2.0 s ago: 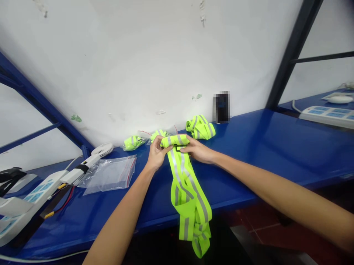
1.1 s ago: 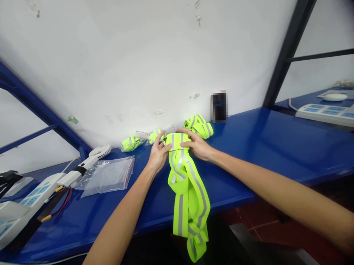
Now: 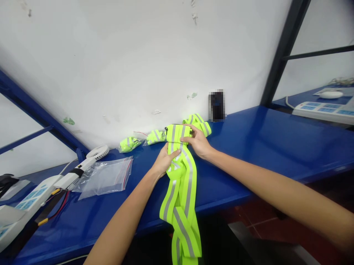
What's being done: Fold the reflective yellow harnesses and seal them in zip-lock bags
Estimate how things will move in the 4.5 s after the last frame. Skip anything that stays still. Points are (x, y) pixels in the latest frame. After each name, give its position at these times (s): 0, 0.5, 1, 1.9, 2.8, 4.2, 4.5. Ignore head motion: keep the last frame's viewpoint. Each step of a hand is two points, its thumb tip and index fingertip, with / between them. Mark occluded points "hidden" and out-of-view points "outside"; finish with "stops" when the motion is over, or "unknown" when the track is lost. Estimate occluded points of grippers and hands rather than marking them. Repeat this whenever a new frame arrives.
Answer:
reflective yellow harness: (180, 179) (180, 179) (180, 177) (180, 180) (183, 184) (176, 172) (176, 170)
left hand: (182, 150)/(179, 142) (181, 151)/(179, 147) (176, 142)/(179, 143) (183, 152)/(181, 151) (182, 153)/(179, 145) (170, 144)/(170, 139) (173, 143)/(174, 138)
right hand: (181, 139)/(181, 125) (180, 142)/(178, 127) (180, 139)/(180, 126) (180, 142)/(177, 128) (178, 149)/(175, 147) (174, 140)/(175, 135) (175, 139)/(177, 133)

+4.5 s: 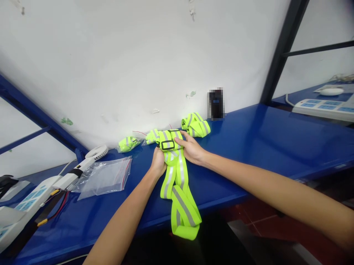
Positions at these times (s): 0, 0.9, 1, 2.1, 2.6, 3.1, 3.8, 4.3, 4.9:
reflective yellow harness: (175, 169) (175, 160) (175, 161) (176, 153) (178, 145) (178, 144) (178, 138) (180, 135) (173, 148)
left hand: (171, 142)/(173, 138) (179, 152)/(181, 148) (179, 151)/(181, 149) (176, 145)/(172, 137) (178, 146)/(179, 145) (182, 152)/(180, 145) (175, 146)/(172, 139) (177, 145)/(181, 149) (177, 150)/(178, 149)
right hand: (174, 138)/(176, 132) (177, 142)/(180, 127) (178, 144)/(176, 127) (177, 146)/(177, 135) (180, 138)/(182, 127) (181, 135)/(183, 125) (184, 129)/(185, 119) (186, 127)/(186, 119) (184, 144)/(174, 136)

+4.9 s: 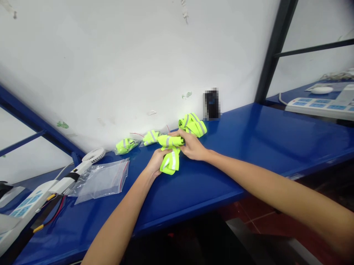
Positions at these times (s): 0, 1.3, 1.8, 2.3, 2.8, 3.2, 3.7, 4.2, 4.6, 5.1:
reflective yellow harness: (170, 149) (177, 144) (177, 149) (175, 148) (174, 148) (175, 148) (172, 149) (175, 150) (174, 140) (172, 140)
clear zip-lock bag: (103, 180) (103, 180) (103, 180) (103, 180) (103, 180) (103, 180) (103, 180) (103, 180) (103, 180) (120, 170)
left hand: (175, 151)/(175, 150) (175, 150)/(168, 145) (179, 154)/(174, 149) (179, 156)/(172, 148) (177, 156)/(173, 141) (177, 154)/(177, 142) (175, 154)/(173, 143) (173, 162)/(172, 144) (117, 195)/(116, 159) (141, 173)/(141, 157)
right hand: (181, 145)/(170, 137) (179, 132)/(184, 143) (177, 138)/(177, 132) (176, 140)/(170, 137) (177, 140)/(174, 140) (178, 139)/(175, 141) (176, 155)/(169, 141) (177, 154)/(169, 145) (176, 145)/(173, 136) (174, 147)/(172, 130)

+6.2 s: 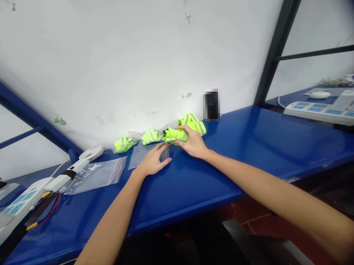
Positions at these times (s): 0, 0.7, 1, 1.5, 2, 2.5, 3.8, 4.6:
reflective yellow harness: (176, 135) (176, 135) (176, 136) (175, 138) (173, 142) (170, 146) (167, 150) (167, 151)
left hand: (171, 159)/(171, 146) (169, 160)/(167, 144) (168, 155)/(167, 146) (168, 153)/(164, 141) (171, 155)/(164, 139) (172, 156)/(166, 138) (170, 156)/(165, 144) (171, 157)/(169, 143)
right hand: (175, 141)/(176, 130) (175, 141)/(177, 129) (175, 142)/(176, 130) (178, 143)/(175, 131) (181, 145)/(175, 139) (177, 149)/(168, 142) (175, 153)/(170, 150) (173, 154)/(167, 153)

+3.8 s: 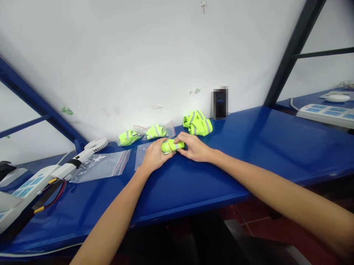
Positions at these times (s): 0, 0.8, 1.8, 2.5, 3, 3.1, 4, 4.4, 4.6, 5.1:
reflective yellow harness: (172, 146) (172, 147) (171, 148) (170, 148) (169, 148) (169, 149) (157, 150) (164, 152) (164, 152) (167, 152)
clear zip-lock bag: (154, 153) (154, 151) (154, 152) (154, 152) (154, 152) (154, 151) (161, 152) (165, 152) stops
left hand: (175, 152)/(169, 140) (175, 153)/(174, 139) (175, 153)/(174, 140) (175, 153)/(175, 141) (175, 154)/(175, 141) (175, 155)/(175, 141) (183, 157)/(185, 140) (154, 136)/(159, 133) (150, 136)/(158, 134) (170, 149)/(172, 140)
right hand: (181, 150)/(175, 146) (179, 150)/(172, 149) (180, 150)/(173, 145) (180, 149)/(177, 146) (176, 146)/(177, 148) (175, 148)/(176, 149) (179, 154)/(180, 156) (170, 155)/(171, 157) (170, 154)/(176, 157) (170, 150)/(180, 156)

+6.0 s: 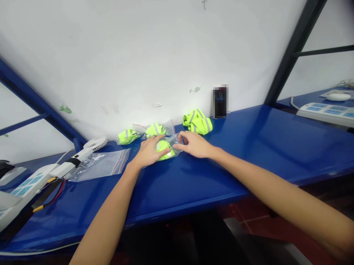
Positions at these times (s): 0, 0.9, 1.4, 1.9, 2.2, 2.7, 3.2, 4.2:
reflective yellow harness: (164, 150) (171, 163) (170, 166) stops
clear zip-lock bag: (165, 149) (169, 162) (168, 164) (168, 165) stops
left hand: (170, 149)/(165, 135) (169, 146)/(167, 145) (172, 151)/(167, 141) (167, 140)/(167, 142) (166, 139)/(167, 141) (168, 140)/(168, 142) (171, 142)/(169, 143) (170, 142)/(168, 143)
right hand: (175, 146)/(182, 145) (177, 151)/(175, 138) (178, 151)/(176, 144) (180, 142)/(178, 142) (180, 143)/(178, 144) (177, 144)/(175, 145) (180, 142)/(175, 137) (177, 144)/(174, 146)

